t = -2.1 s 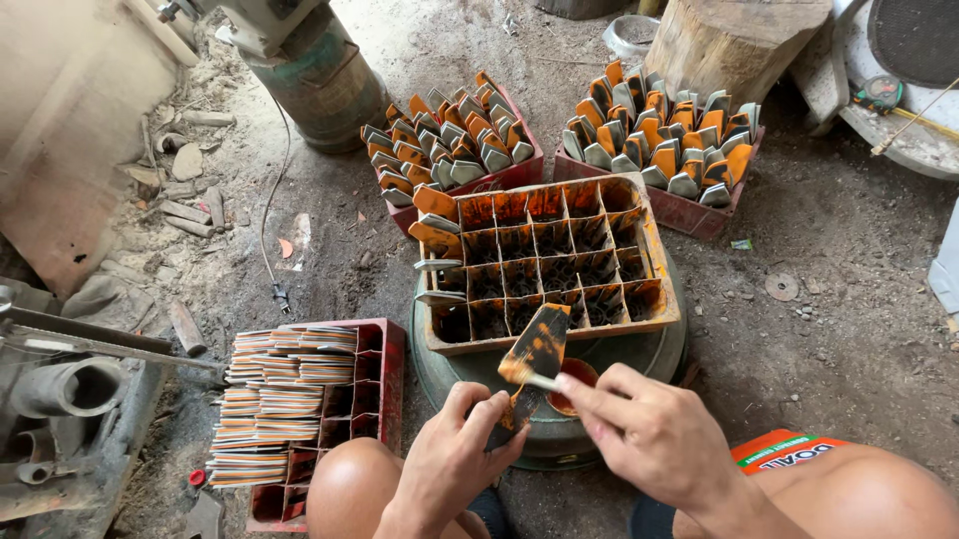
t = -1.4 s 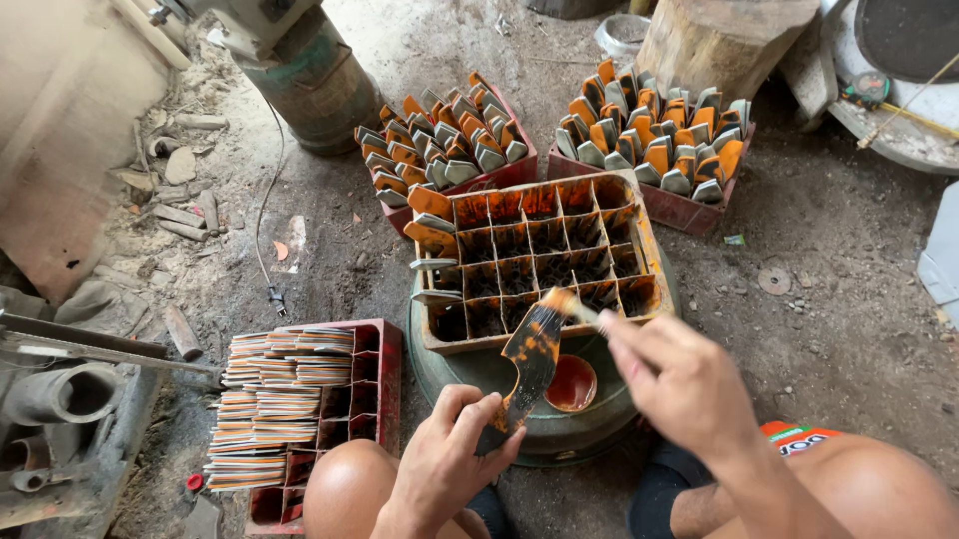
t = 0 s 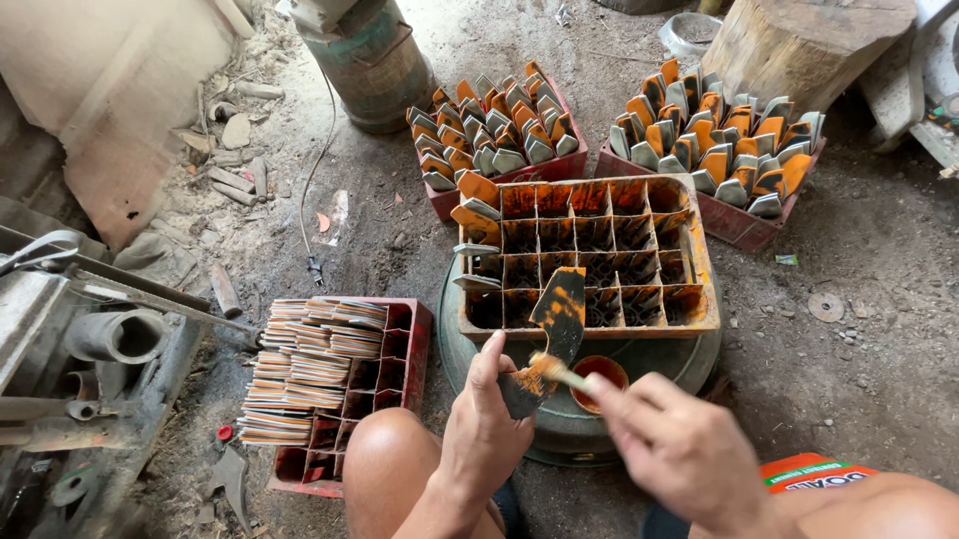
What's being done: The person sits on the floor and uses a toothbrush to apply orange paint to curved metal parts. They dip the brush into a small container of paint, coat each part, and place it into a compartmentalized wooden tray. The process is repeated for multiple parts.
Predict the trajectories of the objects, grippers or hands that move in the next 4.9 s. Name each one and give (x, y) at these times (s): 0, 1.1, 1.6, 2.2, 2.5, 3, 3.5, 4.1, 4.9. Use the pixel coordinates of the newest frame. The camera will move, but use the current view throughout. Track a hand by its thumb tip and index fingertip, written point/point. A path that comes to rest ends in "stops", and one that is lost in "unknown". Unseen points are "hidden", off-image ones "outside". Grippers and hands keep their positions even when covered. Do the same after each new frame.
white and red toothbrush: (596, 391) (609, 438) (649, 366) (613, 394) (612, 389) (591, 419) (619, 380) (599, 384) (603, 370)
curved metal blade with orange paint: (548, 353) (589, 397) (588, 371) (500, 358) (490, 355) (491, 349) (559, 410) (553, 407) (542, 401)
left hand: (527, 399)/(492, 336) (534, 437)/(536, 363) (621, 460)/(598, 359) (521, 390)/(517, 349) (512, 380)/(506, 346) (506, 370)/(510, 341) (540, 436)/(577, 407) (544, 438)/(572, 413) (537, 439)/(561, 406)
right hand: (608, 423)/(585, 380) (595, 462)/(612, 434) (587, 402)/(620, 402) (621, 413)/(609, 388) (624, 417)/(615, 390) (603, 420)/(581, 407) (617, 394)/(600, 360) (611, 408)/(590, 374) (613, 392)/(599, 348)

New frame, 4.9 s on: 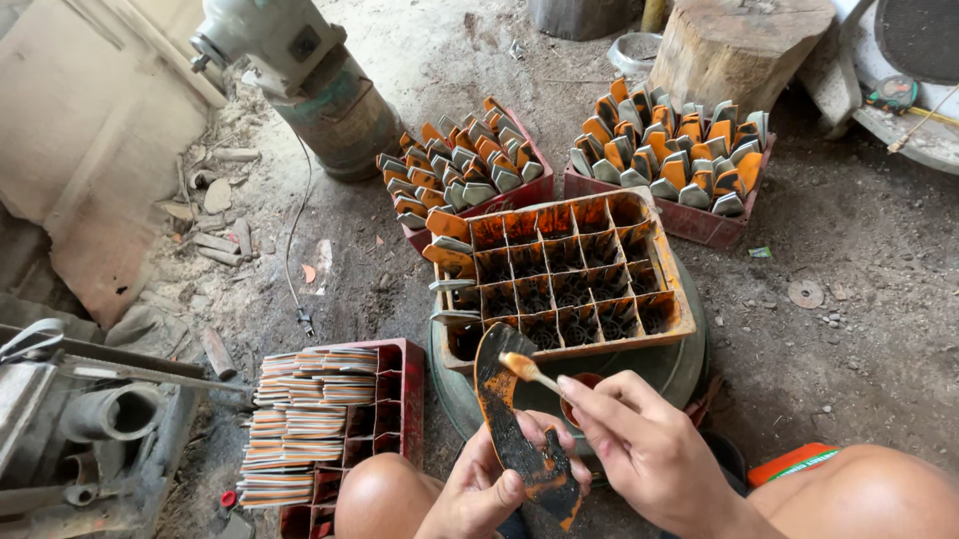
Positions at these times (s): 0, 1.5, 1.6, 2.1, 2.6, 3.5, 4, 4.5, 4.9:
white and red toothbrush: (569, 395) (631, 362) (629, 394) (626, 355) (613, 399) (599, 408) (620, 348) (691, 326) (626, 369)
curved metal blade with orange paint: (515, 434) (559, 416) (560, 415) (550, 410) (537, 403) (537, 399) (544, 408) (562, 424) (534, 430)
left hand: (512, 474)/(536, 436) (524, 450)/(535, 408) (521, 449)/(535, 409) (519, 449)/(526, 405) (515, 441)/(518, 399) (520, 439)/(516, 394) (514, 445)/(525, 405) (560, 479)/(565, 420) (511, 460)/(558, 421)
right hand: (582, 415)/(562, 374) (643, 376)/(626, 354) (636, 405)/(616, 381) (641, 379)/(621, 351) (630, 414)/(605, 385) (615, 422)/(592, 398) (631, 367)/(617, 347) (647, 355)/(635, 299) (639, 384)/(622, 356)

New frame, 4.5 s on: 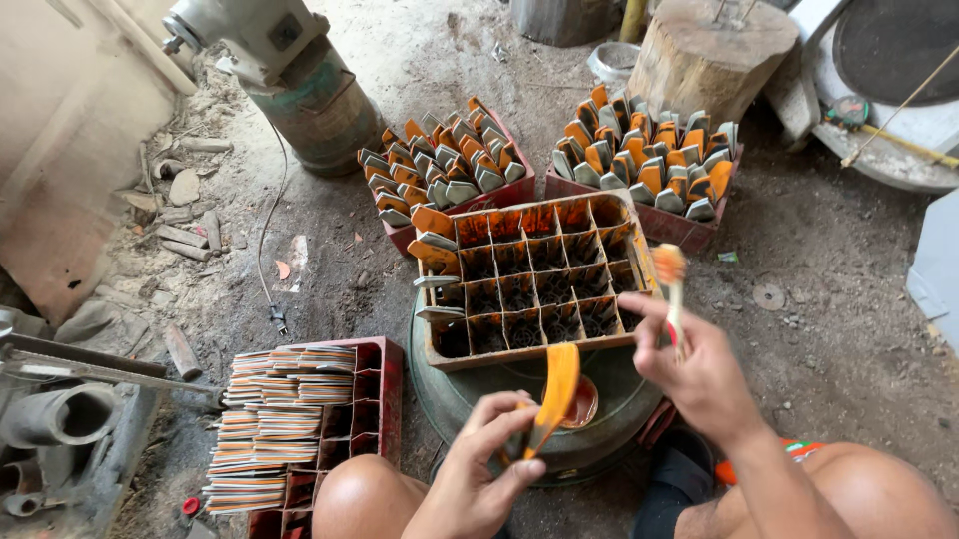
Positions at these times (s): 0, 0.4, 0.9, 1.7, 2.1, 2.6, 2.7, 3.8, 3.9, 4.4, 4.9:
white and red toothbrush: (673, 322) (611, 362) (610, 340) (646, 372) (682, 350) (634, 351) (640, 347) (750, 324) (747, 323) stops
curved metal blade with orange paint: (547, 416) (520, 421) (517, 428) (578, 426) (591, 407) (544, 407) (528, 403) (414, 297) (422, 290) stops
left hand: (543, 470)/(550, 413) (497, 450)/(542, 413) (507, 458)/(534, 428) (573, 499)/(568, 406) (535, 459)/(517, 386) (466, 445)/(455, 394) (445, 441)/(440, 394) (391, 291)/(369, 292) (401, 286)/(376, 287) (424, 276)/(398, 284) (423, 290)/(402, 284)
right hand: (631, 349)/(619, 296) (623, 376)/(607, 350) (611, 357)/(614, 329) (597, 403)/(589, 356) (651, 355)/(622, 328) (638, 369)/(584, 331) (648, 361)/(589, 326) (731, 326)/(677, 312) (727, 327)/(676, 313) (728, 336)/(677, 317) (727, 335)/(676, 320)

